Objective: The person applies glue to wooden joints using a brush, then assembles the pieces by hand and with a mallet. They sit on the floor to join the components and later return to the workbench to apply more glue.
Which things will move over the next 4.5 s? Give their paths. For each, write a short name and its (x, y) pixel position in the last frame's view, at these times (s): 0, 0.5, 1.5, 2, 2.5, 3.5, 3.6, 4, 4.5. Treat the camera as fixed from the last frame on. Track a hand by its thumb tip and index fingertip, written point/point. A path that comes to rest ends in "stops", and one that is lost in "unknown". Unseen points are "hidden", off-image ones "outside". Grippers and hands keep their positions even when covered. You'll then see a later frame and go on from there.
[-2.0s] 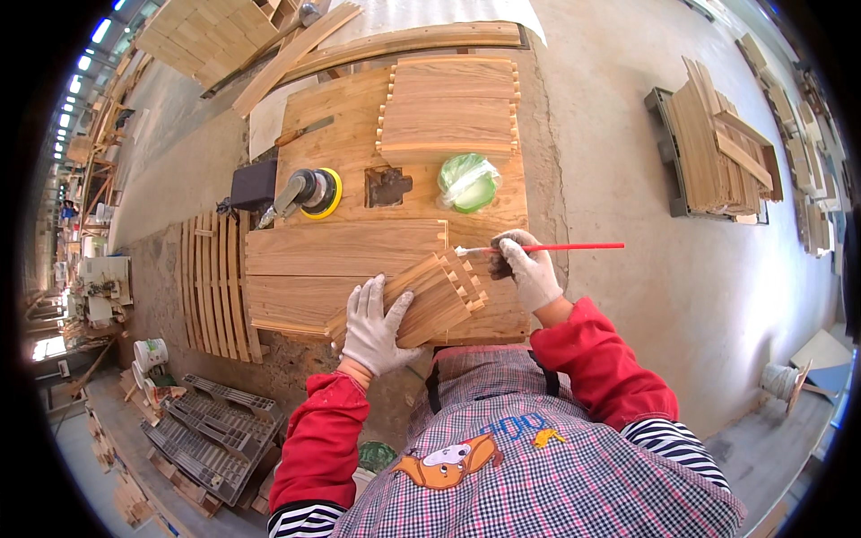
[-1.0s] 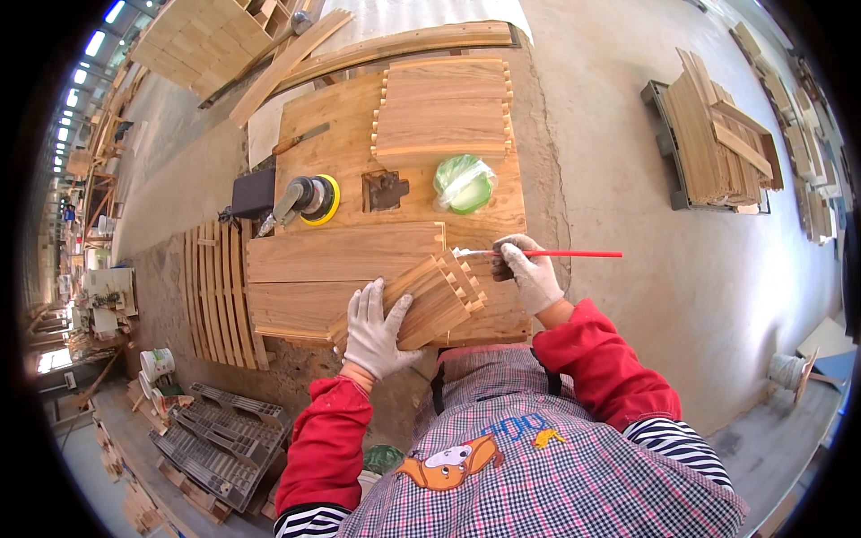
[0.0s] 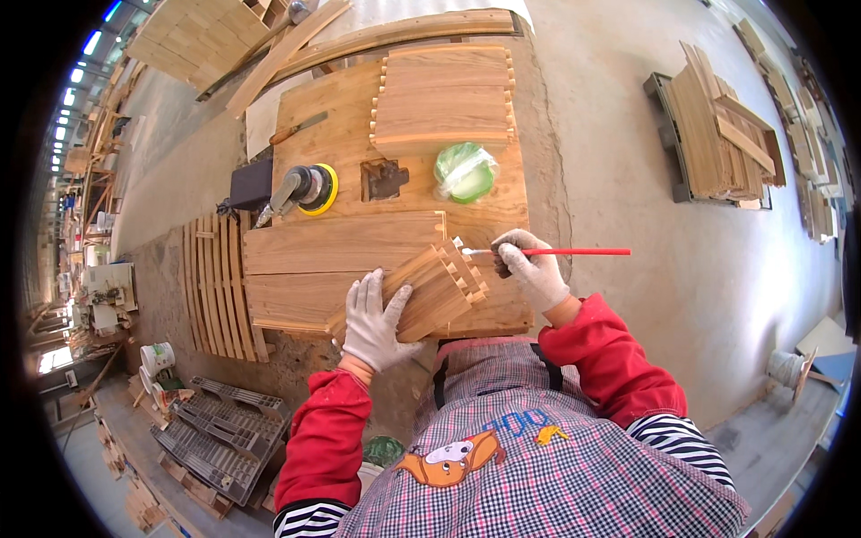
red-handled glue brush: (549, 252) (543, 248) (558, 254) (561, 257) (553, 269) (562, 272) (554, 284) (565, 282) (557, 285)
right hand: (505, 248)/(497, 249) (495, 249)/(490, 251) (511, 251)/(503, 251) (513, 258)/(506, 258) (507, 273)/(503, 274) (516, 272)/(509, 271) (512, 277)/(505, 272) (517, 282)/(511, 280) (512, 284)/(509, 282)

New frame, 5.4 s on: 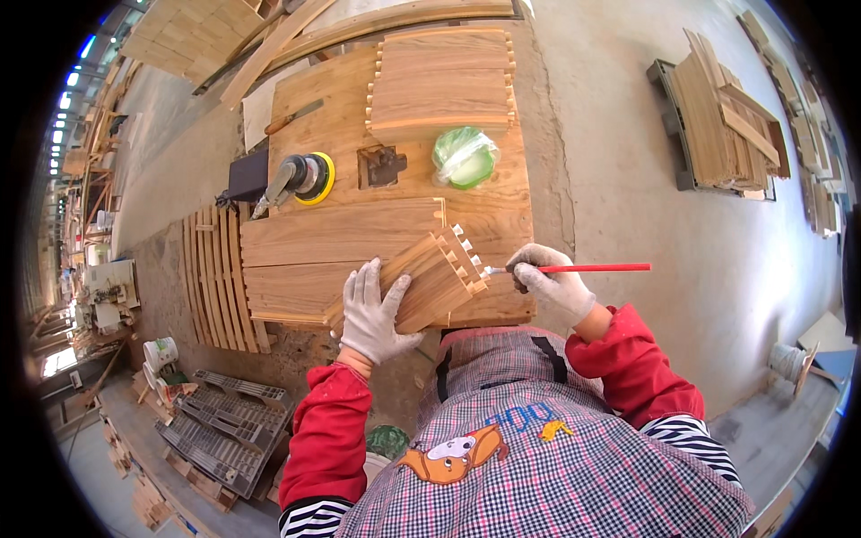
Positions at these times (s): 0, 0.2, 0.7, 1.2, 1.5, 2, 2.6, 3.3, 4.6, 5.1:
red-handled glue brush: (569, 268) (561, 270) (555, 248) (542, 237) (545, 240) (549, 234) (570, 244) (570, 232) (569, 262) (562, 262)
stack of short dovetailed wooden boards: (409, 281) (409, 281) (409, 282) (409, 280) (409, 280) (408, 280) (424, 270) stops
right hand: (522, 267)/(515, 268) (513, 269)/(506, 269) (506, 243)/(497, 243) (494, 231)/(486, 232) (502, 233)/(494, 233) (504, 227)/(495, 228) (523, 231)/(513, 230) (523, 222)/(513, 224) (526, 248)/(516, 240) (513, 250)/(507, 242)

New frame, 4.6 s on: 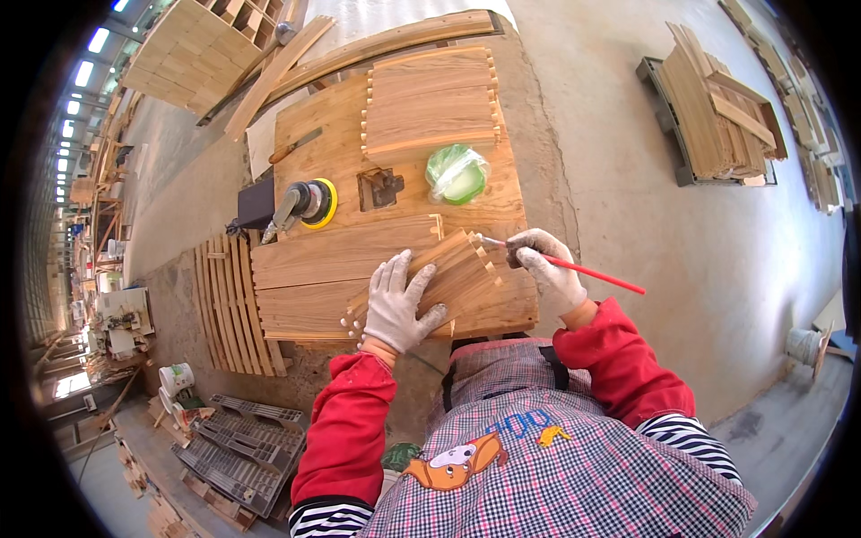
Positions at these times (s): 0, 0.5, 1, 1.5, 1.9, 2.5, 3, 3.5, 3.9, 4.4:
red-handled glue brush: (562, 264) (555, 265) (559, 270) (559, 274) (531, 196) (540, 182) (532, 195) (558, 203) (567, 235) (565, 226)
right hand: (520, 255)/(509, 247) (507, 258)/(501, 250) (517, 263)/(506, 252) (521, 268)/(506, 258) (491, 186)/(486, 185) (516, 172)/(511, 175) (524, 181)/(516, 184) (539, 196)/(529, 202) (529, 233)/(522, 238) (524, 229)/(519, 233)

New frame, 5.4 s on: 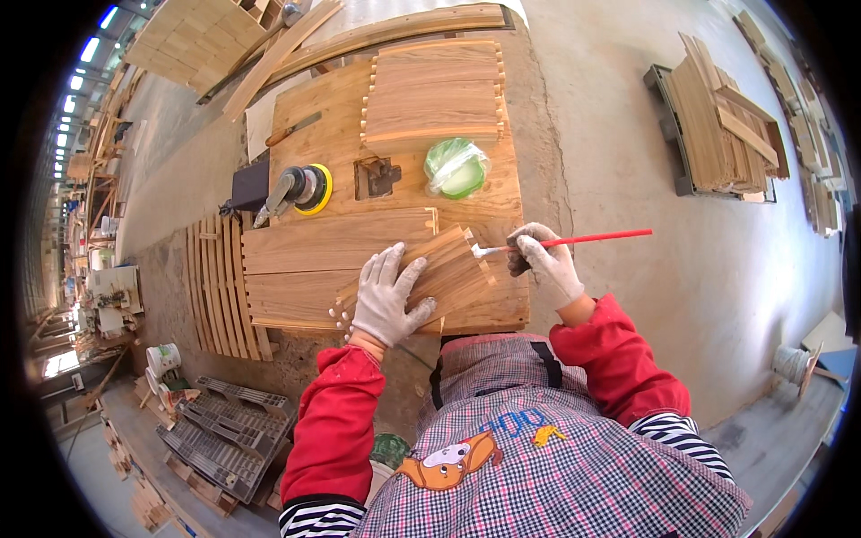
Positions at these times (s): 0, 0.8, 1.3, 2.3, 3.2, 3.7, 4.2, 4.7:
red-handled glue brush: (565, 241) (566, 240) (570, 259) (574, 255) (573, 267) (576, 269) (574, 267) (576, 280)
right hand: (522, 239)/(515, 242) (532, 235)/(522, 238) (522, 260)/(514, 262) (524, 253)/(515, 258) (533, 260)/(524, 263) (527, 270)/(519, 271) (521, 272)/(515, 274) (532, 277)/(525, 280)

